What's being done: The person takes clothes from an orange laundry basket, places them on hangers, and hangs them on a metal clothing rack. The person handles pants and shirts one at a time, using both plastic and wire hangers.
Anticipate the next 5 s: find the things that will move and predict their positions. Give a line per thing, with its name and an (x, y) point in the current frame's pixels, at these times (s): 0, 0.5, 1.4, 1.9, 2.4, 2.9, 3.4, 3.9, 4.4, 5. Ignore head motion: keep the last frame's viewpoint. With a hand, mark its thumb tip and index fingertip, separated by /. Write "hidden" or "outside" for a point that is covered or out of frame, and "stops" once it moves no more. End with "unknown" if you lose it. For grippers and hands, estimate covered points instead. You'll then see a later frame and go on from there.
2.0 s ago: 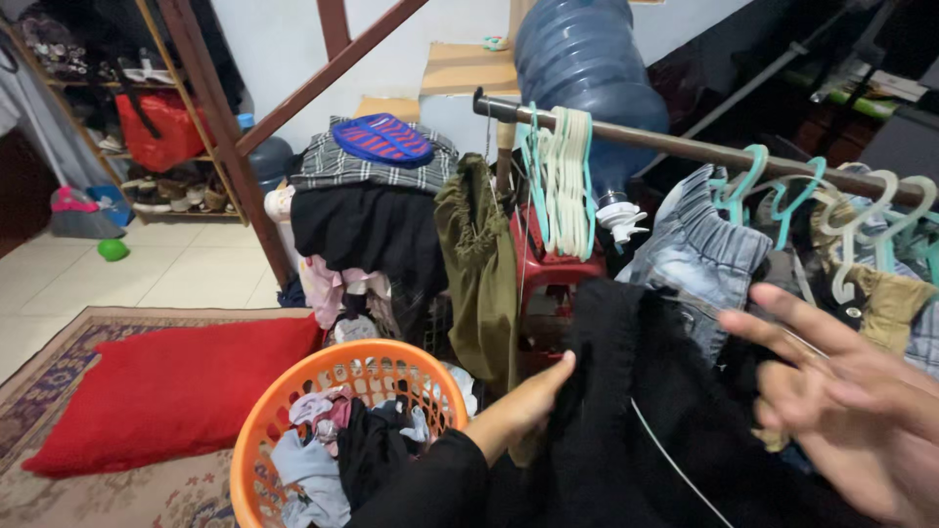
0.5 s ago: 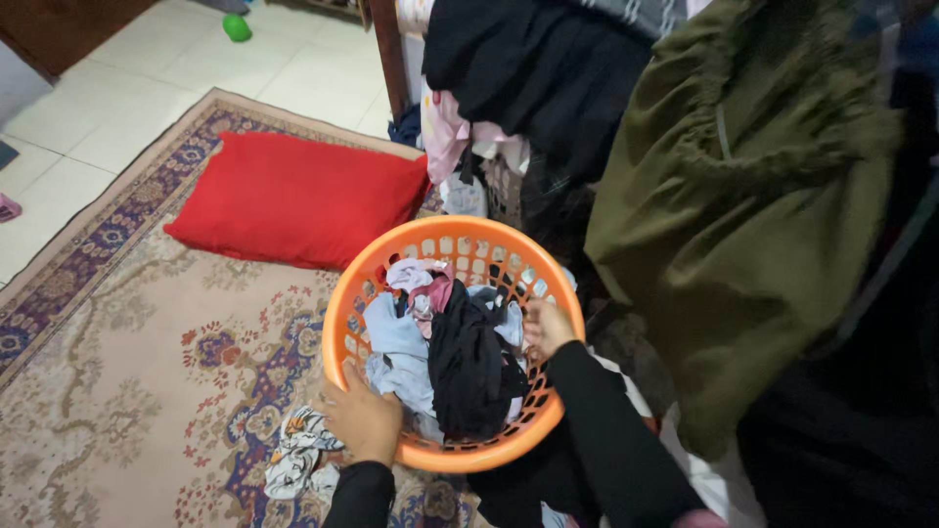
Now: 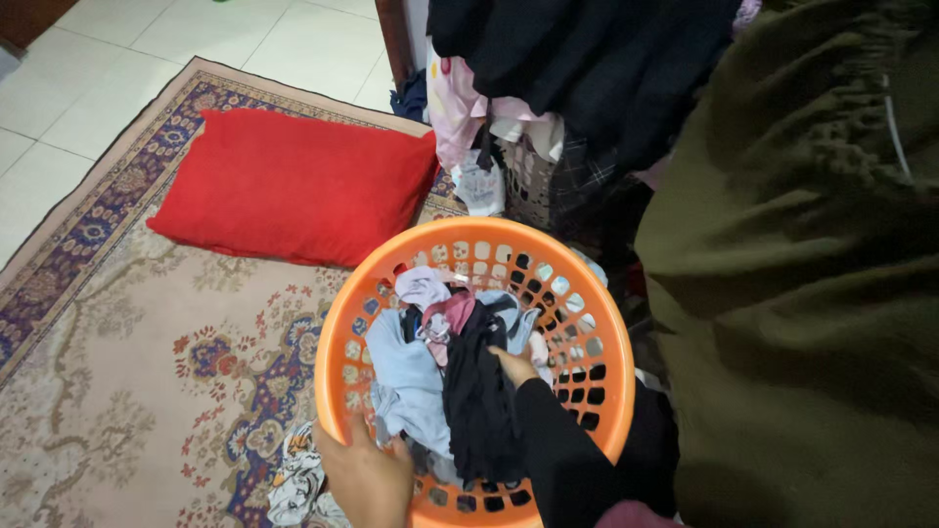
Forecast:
orange laundry basket: (474, 374) (481, 380) (484, 367) (479, 369) (478, 364) (482, 364) (452, 363) (478, 379) (473, 378) (425, 457)
light blue jeans: hidden hidden hidden (427, 404) (427, 404) (435, 390) (471, 291) (490, 334) (446, 331) (431, 322)
pale blue garment: (406, 381) (382, 379) (417, 378) (515, 311) (516, 260) (529, 305) hidden hidden hidden hidden
crumpled black garment: (481, 396) (462, 436) (440, 403) (490, 412) (450, 355) hidden hidden hidden hidden hidden
pink garment: (449, 312) (418, 357) (469, 412) (517, 362) (533, 349) (509, 308) hidden hidden hidden hidden
left hand: (396, 439)/(354, 408) (383, 459)/(346, 420) (407, 431)/(380, 402) (398, 417)/(374, 382) (398, 409)/(384, 384) (421, 424)/(391, 391) (384, 406)/(370, 385) (402, 412)/(388, 392) (428, 369)/(400, 346) (351, 331)/(370, 288)
right hand: (480, 337)/(480, 354) (443, 386)/(433, 377) (455, 370)/(446, 326) (588, 248)/(582, 238) (618, 172)/(612, 158) (439, 411)/(438, 366) (526, 198)/(522, 192) (592, 171)/(592, 171) (534, 196)/(536, 192) (528, 342)/(527, 331)

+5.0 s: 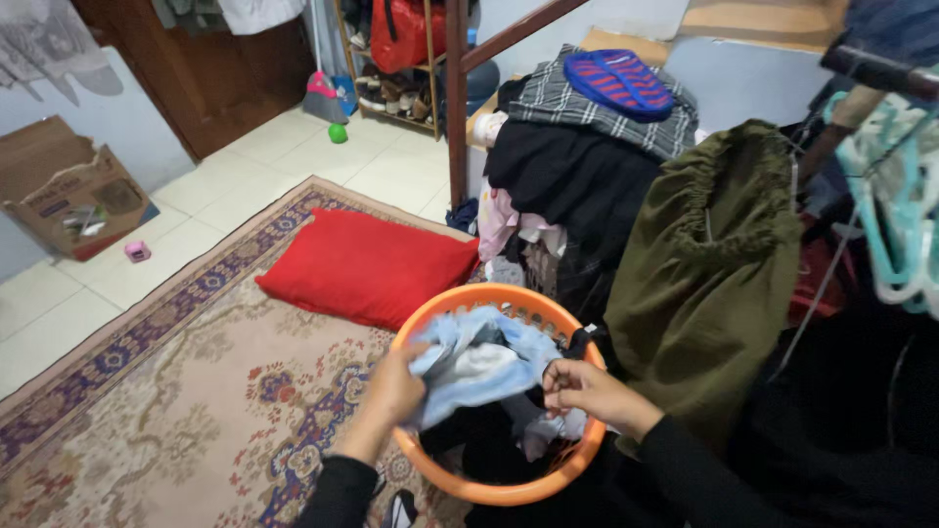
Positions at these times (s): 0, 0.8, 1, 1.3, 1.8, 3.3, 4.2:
light blue jeans: (477, 367) (402, 174) (416, 141) (406, 242) (422, 317) (442, 349) (450, 343)
left hand: (414, 373)/(433, 343) (200, 157)/(205, 156) (261, 185)/(254, 156) (213, 179)/(238, 164) (332, 191)/(332, 167) (276, 311)/(273, 278) (300, 292)/(317, 295)
right hand: (549, 402)/(548, 393) (459, 263)/(479, 220) (484, 142)/(519, 108) (505, 263)/(524, 219) (489, 272)/(497, 260) (581, 229)/(564, 228) (567, 184)/(579, 198)

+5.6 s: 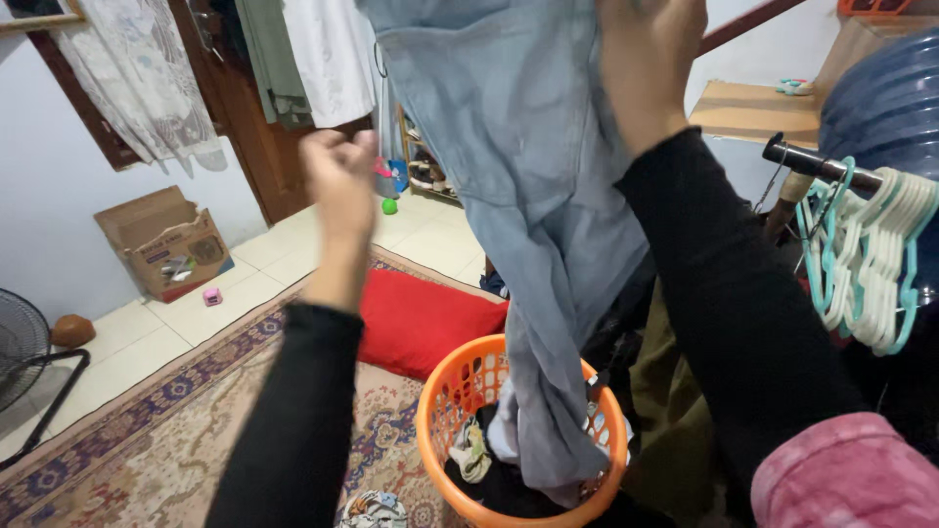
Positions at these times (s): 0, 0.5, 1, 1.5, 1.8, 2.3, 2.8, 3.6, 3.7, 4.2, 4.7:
light blue jeans: (536, 191) (513, 232) (519, 262) (568, 229) (579, 209) (509, 205) (445, 232) (511, 372) (514, 372) (497, 377) (478, 415)
thin wire hanger: (849, 287) (849, 287) (849, 287) (849, 287) (849, 287) (849, 287) (849, 287) (886, 346) (897, 355) (926, 449) (743, 398)
left hand: (372, 137)/(349, 133) (458, 316)/(458, 259) (470, 220)/(481, 201) (513, 197)/(527, 171) (521, 119)/(527, 105) (405, 38)/(429, 36) (307, 78)/(351, 71) (446, 327)/(467, 314) (446, 336)/(470, 325) (423, 339)/(440, 323) (404, 413)/(429, 388)
right hand: outside (582, 113)/(569, 117) (612, 163)/(586, 154) (709, 105)/(635, 87) (716, 149)/(710, 152) (567, 283)/(557, 279) (566, 325)/(558, 310) (793, 356)/(795, 342) (799, 358)/(798, 345) (709, 477)/(737, 440) (649, 439)/(689, 477)

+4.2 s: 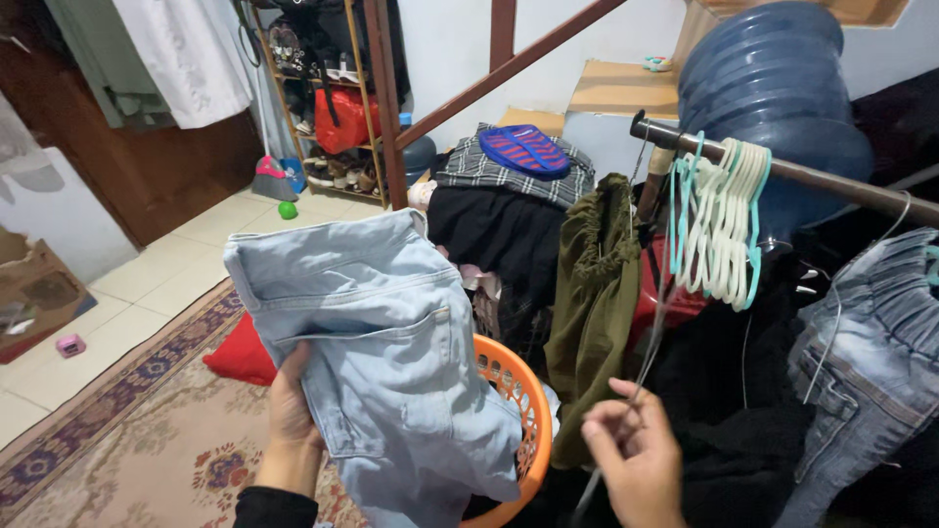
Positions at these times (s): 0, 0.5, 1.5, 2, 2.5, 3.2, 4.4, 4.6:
light blue jeans: (396, 367) (386, 409) (441, 438) (404, 391) (406, 408) (467, 378) (442, 352) (434, 376)
thin wire hanger: (646, 367) (541, 347) (460, 425) (310, 384) (330, 375) (376, 418) (357, 240) (354, 277)
left hand: (307, 343)/(327, 323) (303, 424)/(331, 392) (409, 403)/(427, 394) (341, 406)/(364, 368) (340, 419)/(389, 366) (430, 445)/(437, 427) (388, 390)/(397, 384) (367, 305)/(386, 324)
right hand: (594, 418)/(613, 380) (543, 395)/(581, 423) (460, 408)/(464, 410) (462, 403)/(477, 424) (464, 355)/(480, 394) (477, 422)/(470, 427) (387, 208)/(389, 217) (392, 233)/(402, 244)

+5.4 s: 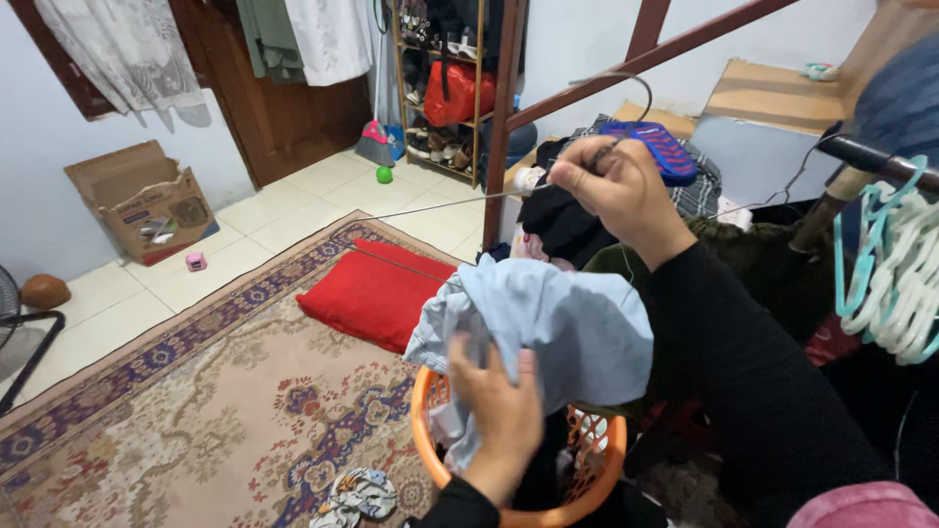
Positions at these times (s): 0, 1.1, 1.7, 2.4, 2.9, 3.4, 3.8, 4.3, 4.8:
light blue jeans: (536, 334) (506, 349) (497, 358) (485, 354) (461, 343) (513, 352) (579, 329) (904, 464) outside
thin wire hanger: (514, 220) (511, 268) (534, 287) (518, 291) (503, 319) (593, 298) (610, 167) (766, 84) outside
left hand: (527, 351)/(490, 342) (436, 261)/(449, 267) (439, 270)/(442, 279) (415, 279)/(421, 275) (373, 274)/(388, 270) (467, 290)/(464, 269) (519, 226)/(482, 185) (649, 403)/(593, 299) outside
right hand: (558, 170)/(557, 181) (534, 253)/(533, 267) (543, 303)/(589, 257) (516, 335)/(541, 325) (557, 398)/(602, 421) (608, 249)/(598, 268) (696, 73)/(666, 100) outside outside

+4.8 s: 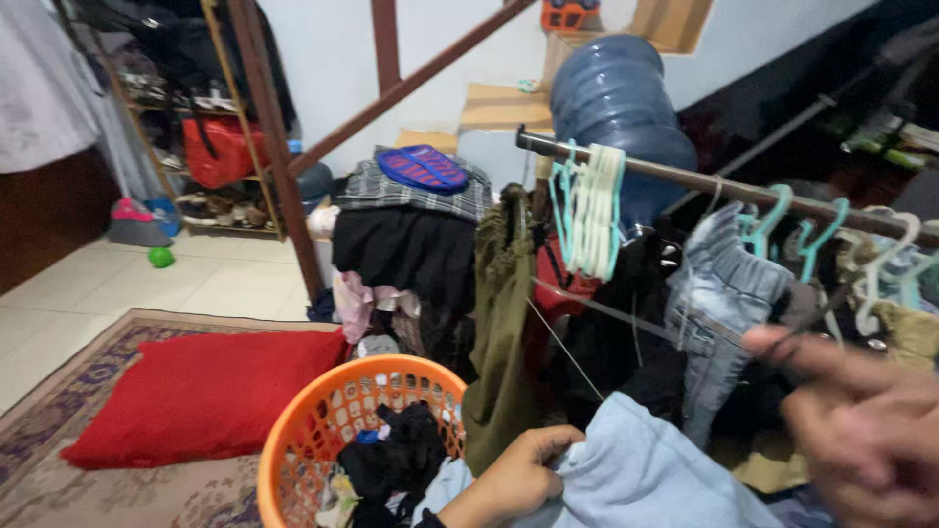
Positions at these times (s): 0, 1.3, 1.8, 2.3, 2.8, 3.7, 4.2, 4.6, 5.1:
light blue jeans: (646, 477) (601, 379) (589, 416) (604, 420) (838, 424) stops
thin wire hanger: (660, 352) (698, 298) (698, 298) (698, 298) (698, 298) (698, 298) hidden hidden hidden
denim shorts on teal hanger: (722, 315) (722, 315) (722, 315) (722, 315) (722, 315) (706, 291) (646, 373) (649, 368) (659, 293)
dark gray garment on teal hanger: (800, 308) (800, 308) (800, 308) (800, 308) (800, 308) (764, 430) (718, 328) (738, 317) (688, 316)
black buttoned garment on white hanger: hidden (923, 470) (923, 470) (923, 470) (923, 470) (923, 470) (923, 470) (923, 470) (765, 362)
khaki shorts on hanger: (902, 337) (902, 337) (902, 337) (902, 337) (902, 337) (902, 337) (902, 337) (902, 337) (922, 407)
dark green garment on hanger: hidden hidden hidden hidden outside outside (870, 452) outside outside
navy garment on teal hanger: hidden hidden hidden hidden hidden outside outside (920, 516) (856, 467)
left hand: (569, 490)/(600, 455) (553, 449)/(518, 417) (537, 410)/(556, 412) (555, 500)/(549, 490) (580, 413)/(535, 363) (890, 292)/(836, 226) (750, 255)/(733, 235) (704, 233)/(720, 220) (782, 270)/(752, 255)
right hand: (839, 422)/(754, 351) (667, 304)/(639, 298) (601, 459)/(611, 434) (585, 487)/(614, 463) (932, 493)/outside outside outside outside outside

